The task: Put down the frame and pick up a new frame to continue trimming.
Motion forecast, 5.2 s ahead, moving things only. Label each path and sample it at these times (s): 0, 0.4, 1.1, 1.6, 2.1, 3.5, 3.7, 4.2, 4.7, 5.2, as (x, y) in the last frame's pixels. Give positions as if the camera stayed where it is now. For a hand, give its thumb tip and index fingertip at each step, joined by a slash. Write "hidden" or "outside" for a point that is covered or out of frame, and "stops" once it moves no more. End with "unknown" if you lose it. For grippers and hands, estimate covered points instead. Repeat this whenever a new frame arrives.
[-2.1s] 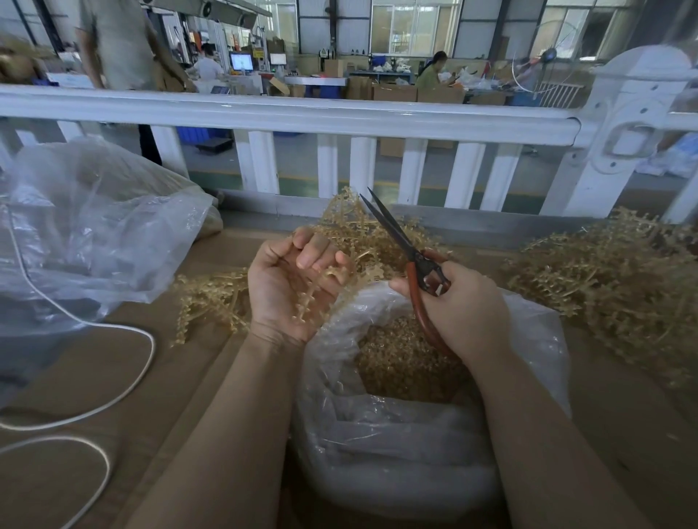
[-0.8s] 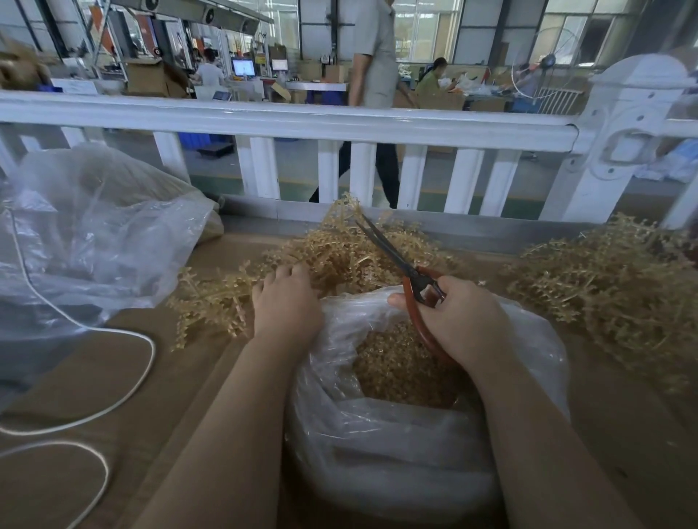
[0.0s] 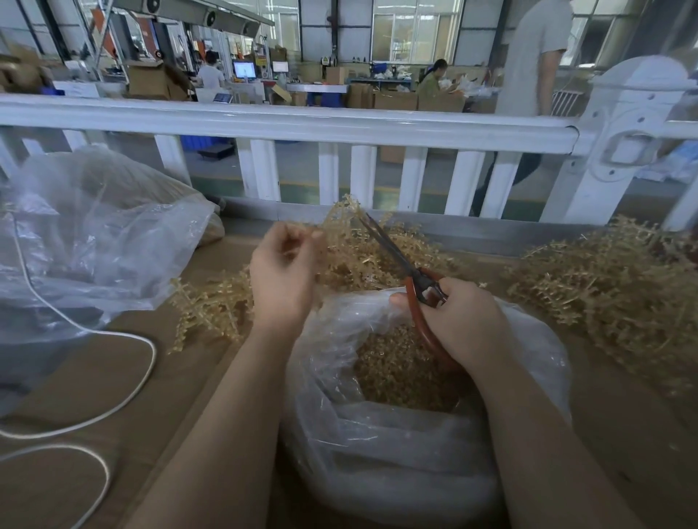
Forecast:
red-handled scissors: (420, 282) (435, 267) (425, 262) (464, 243) (444, 249) (422, 268) (409, 281) (404, 281) stops
gold plastic branch frame: (327, 247) (346, 262) (374, 281) (391, 264) (379, 249) (318, 239) (314, 231) (313, 230) (315, 232) (322, 238)
left hand: (317, 235)/(314, 246) (337, 233)/(358, 230) (388, 270)/(385, 274) (381, 258)/(383, 262) (408, 273)/(405, 281) (362, 258)/(362, 245) (360, 255)/(357, 245) (356, 259)/(352, 253) (353, 256)/(350, 250) (360, 252)/(359, 249)
right hand: (388, 290)/(419, 307) (403, 268)/(418, 295) (397, 285)/(397, 288) (421, 260)/(415, 264) (406, 270)/(408, 272) (389, 285)/(404, 279) (379, 304)/(404, 295) (375, 300)/(401, 283) (374, 298)/(400, 277) (376, 299)/(407, 281)

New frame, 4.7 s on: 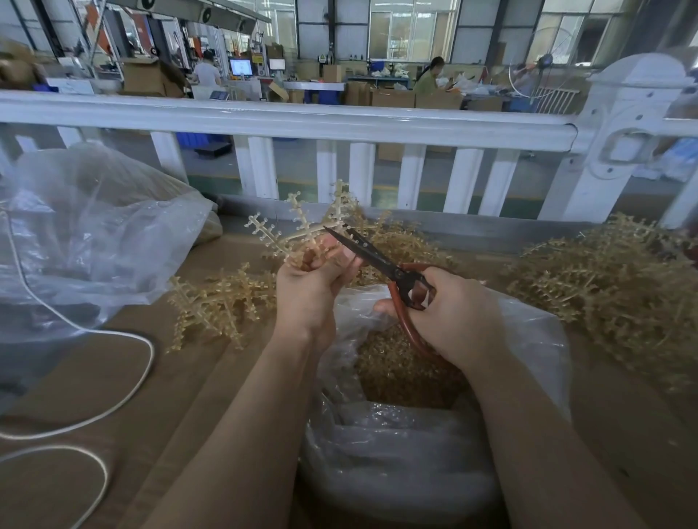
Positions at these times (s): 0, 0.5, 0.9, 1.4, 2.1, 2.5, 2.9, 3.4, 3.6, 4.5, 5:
red-handled scissors: (402, 278) (402, 274) (401, 274) (403, 276) (424, 251) (426, 254) (418, 261) (405, 282) stops
gold plastic branch frame: (313, 230) (320, 236) (322, 237) (324, 240) (364, 247) (374, 262) (361, 270) stops
left hand: (352, 254)/(349, 248) (358, 250)/(357, 248) (358, 250)/(359, 246) (357, 251)/(355, 242) (394, 274)/(393, 263) (396, 280)/(377, 242) (374, 260)/(372, 271) (347, 258)/(365, 260) (357, 258)/(368, 258) (366, 264)/(370, 265) (357, 257)/(359, 260)
right hand: (373, 297)/(399, 275) (375, 297)/(405, 280) (374, 295)/(405, 285) (375, 296)/(397, 284) (394, 273)/(393, 283) (403, 279)/(402, 285) (384, 284)/(402, 280) (376, 305)/(400, 284) (379, 301)/(405, 282) stops

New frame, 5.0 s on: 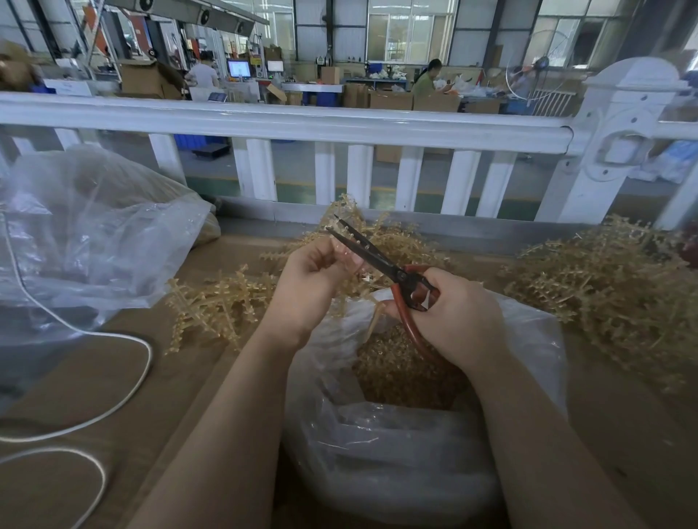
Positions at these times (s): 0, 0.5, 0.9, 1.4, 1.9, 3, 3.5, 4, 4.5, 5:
red-handled scissors: (404, 280) (404, 280) (404, 280) (407, 277) (406, 278) (406, 279) (406, 279) (405, 278) (425, 258) (458, 243)
gold plastic branch frame: (356, 273) (355, 276) (355, 276) (360, 275) (359, 275) (358, 274) (363, 274) (362, 274) (368, 274) (390, 268)
left hand: (355, 258)/(357, 261) (369, 275)/(375, 271) (360, 253)/(368, 255) (364, 254)/(372, 260) (363, 259)/(366, 253) (355, 249)/(371, 255) (358, 257)/(369, 262) (358, 253)/(373, 257) (363, 251)/(374, 265) (389, 272)/(339, 232)
right hand: (379, 300)/(404, 287) (380, 302)/(401, 280) (382, 300)/(400, 279) (383, 296)/(403, 278) (378, 296)/(399, 278) (378, 301)/(394, 282) (376, 301)/(397, 288) (378, 299)/(397, 278) (392, 275)/(403, 281) (419, 262)/(419, 268)

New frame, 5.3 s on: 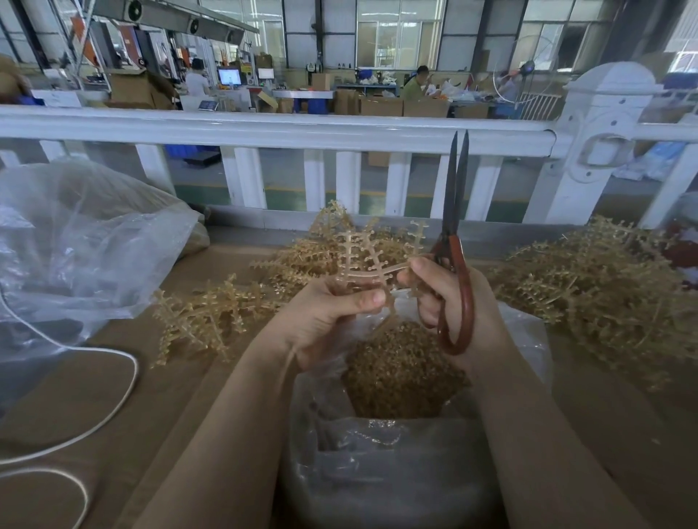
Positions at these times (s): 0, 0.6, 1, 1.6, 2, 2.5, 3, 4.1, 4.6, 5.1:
red-handled scissors: (452, 244) (428, 253) (395, 284) (392, 286) stops
gold plastic branch frame: (376, 264) (335, 250) (322, 249) (318, 255) (316, 256) (320, 259) (318, 257) (319, 253) (317, 243) (312, 253)
left hand: (385, 304)/(396, 293) (356, 267)/(361, 268) (346, 270)/(343, 264) (348, 271)/(343, 259) (345, 271)/(342, 260) (348, 275)/(347, 268) (341, 271)/(339, 273) (342, 269)/(344, 265) (338, 268)/(336, 267) (335, 270)/(338, 266)
right hand: (412, 258)/(404, 270) (391, 268)/(405, 273) (364, 307)/(388, 290) (366, 306)/(393, 285) (365, 305)/(394, 284) (367, 302)/(396, 290) (365, 303)/(395, 289) (364, 305)/(391, 289) (364, 306)/(384, 289) (366, 302)/(390, 317)

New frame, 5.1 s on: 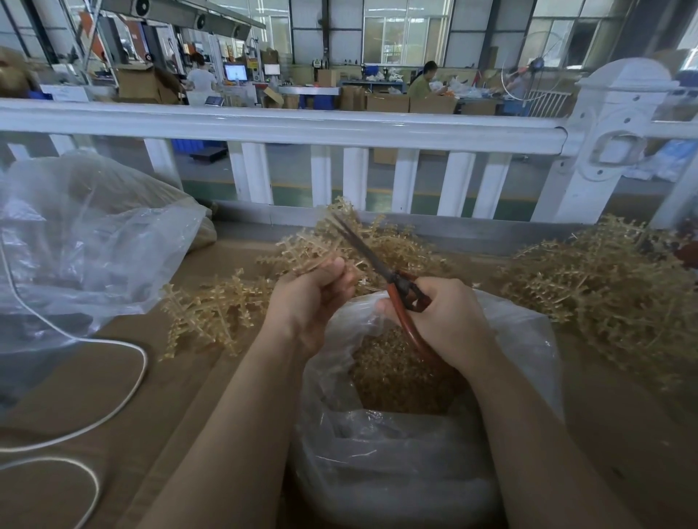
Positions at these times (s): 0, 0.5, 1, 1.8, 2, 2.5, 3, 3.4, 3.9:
red-handled scissors: (399, 285) (407, 272) (404, 276) (398, 283) stops
gold plastic branch frame: (321, 249) (341, 254) (340, 259) (340, 265) (339, 265) (337, 263) (341, 264) (341, 264) (345, 269)
left hand: (344, 266)/(347, 262) (382, 278)/(377, 272) (351, 262)/(359, 261) (355, 269)/(361, 266) (354, 268)/(361, 267) (361, 268)/(363, 268) (351, 266)/(356, 260) (352, 265)/(359, 259) (359, 267)/(364, 263)
right hand: (374, 298)/(398, 314) (384, 292)/(391, 295) (376, 298)/(402, 288) (385, 297)/(405, 287) (382, 296)/(404, 288) (373, 297)/(401, 285) stops

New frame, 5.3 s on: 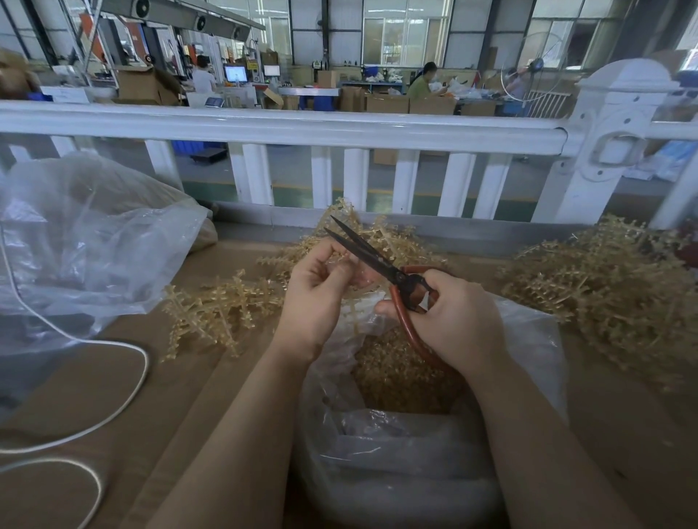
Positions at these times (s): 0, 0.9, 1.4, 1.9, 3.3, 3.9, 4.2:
red-handled scissors: (402, 282) (439, 254) (431, 258) (407, 279) (398, 285) stops
gold plastic branch frame: (352, 269) (390, 265) (376, 260) (333, 243) (322, 243) (336, 244) (335, 244)
left hand: (352, 259)/(364, 256) (384, 302)/(390, 300) (374, 276)/(381, 272) (353, 265)/(351, 247) (342, 261)/(349, 261) (348, 270)/(355, 274) (347, 272)/(355, 274)
right hand: (376, 303)/(398, 290) (409, 276)/(413, 281) (397, 273)/(410, 281) (375, 302)/(402, 292) (370, 307)/(397, 283) stops

